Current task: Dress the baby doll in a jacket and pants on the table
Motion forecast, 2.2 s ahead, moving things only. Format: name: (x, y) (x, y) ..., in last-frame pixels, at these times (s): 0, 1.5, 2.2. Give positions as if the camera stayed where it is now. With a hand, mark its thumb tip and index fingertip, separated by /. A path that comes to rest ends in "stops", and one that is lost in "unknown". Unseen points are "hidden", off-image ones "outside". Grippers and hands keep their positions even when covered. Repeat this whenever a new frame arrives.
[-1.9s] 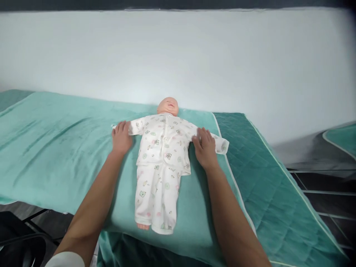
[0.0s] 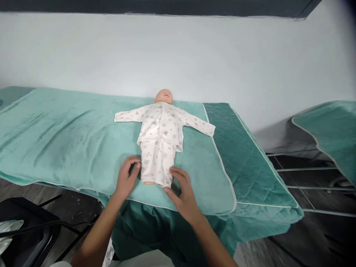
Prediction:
white printed baby pants: (157, 163) (158, 155) (159, 159)
left hand: (138, 164)/(140, 163) (149, 180)/(151, 172) (146, 182)/(149, 174)
right hand: (166, 184)/(170, 172) (160, 177)/(155, 175) (166, 184)/(161, 182)

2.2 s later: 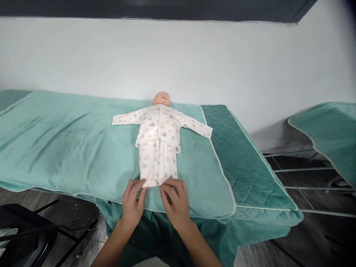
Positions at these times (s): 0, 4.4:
left hand: (144, 187)/(147, 179) (152, 148)/(152, 143)
right hand: (165, 189)/(159, 187) (227, 157)/(227, 152)

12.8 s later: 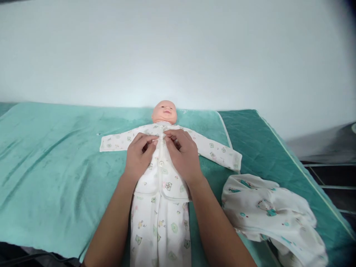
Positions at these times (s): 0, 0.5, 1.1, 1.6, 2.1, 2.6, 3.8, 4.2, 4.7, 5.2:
left hand: (155, 140)/(160, 138) (158, 145)/(164, 139) (162, 145)/(165, 140) (162, 144)/(164, 141) (163, 144)/(166, 141) (164, 145)/(163, 144) (162, 145)/(161, 146) (161, 144)/(159, 149) (161, 143)/(162, 143) (162, 144)/(161, 146)
right hand: (169, 138)/(163, 135) (171, 152)/(166, 144) (172, 151)/(163, 144) (173, 151)/(163, 145) (172, 152)/(163, 145) (178, 151)/(176, 136) (173, 149)/(164, 145) (171, 152)/(162, 147) (173, 151)/(165, 143) (172, 152)/(166, 145)

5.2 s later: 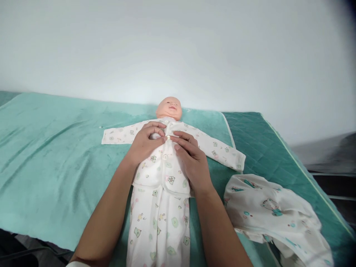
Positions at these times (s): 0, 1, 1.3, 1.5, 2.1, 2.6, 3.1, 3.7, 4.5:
white printed baby jacket: (165, 158) (164, 158) (164, 158) (164, 158) (166, 160) (166, 159) (166, 159) (166, 159) (181, 146)
left hand: (166, 138)/(165, 139) (165, 138)/(165, 135) (165, 138)/(169, 135) (165, 139)/(173, 135) (166, 157)/(164, 158) (162, 158)/(164, 160) (162, 158)/(164, 160) (168, 158)/(165, 157) (140, 133)/(140, 137)
right hand: (176, 146)/(170, 139) (174, 149)/(165, 135) (173, 149)/(163, 137) (174, 149)/(165, 139) (173, 151)/(172, 156) (168, 159)/(168, 158) (167, 155)/(167, 157) (166, 156)/(168, 159) (195, 142)/(194, 146)

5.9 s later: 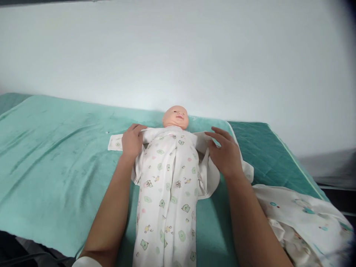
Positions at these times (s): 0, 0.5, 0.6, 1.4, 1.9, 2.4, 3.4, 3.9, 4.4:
baby doll: (176, 119) (176, 119) (176, 119) (197, 117) (195, 118) (188, 120) (176, 117) stops
white printed baby jacket: (207, 171) (209, 149) (210, 149) (143, 163) (143, 163) (140, 168) (203, 185) (205, 172) (205, 173)
left hand: (138, 133)/(147, 129) (140, 133)/(143, 131) (139, 133)/(143, 131) (134, 139)/(141, 134) (132, 144)/(141, 137) (142, 138)/(143, 134) (138, 137)/(136, 131) (139, 137)/(137, 131) (138, 137)/(138, 130)
right hand: (211, 141)/(203, 133) (147, 140)/(147, 139) (147, 141)/(147, 140) (165, 132)/(160, 127) (163, 131)/(158, 127) (155, 135)/(152, 133) (200, 148)/(197, 137) (215, 148)/(207, 139) (214, 148)/(206, 139)

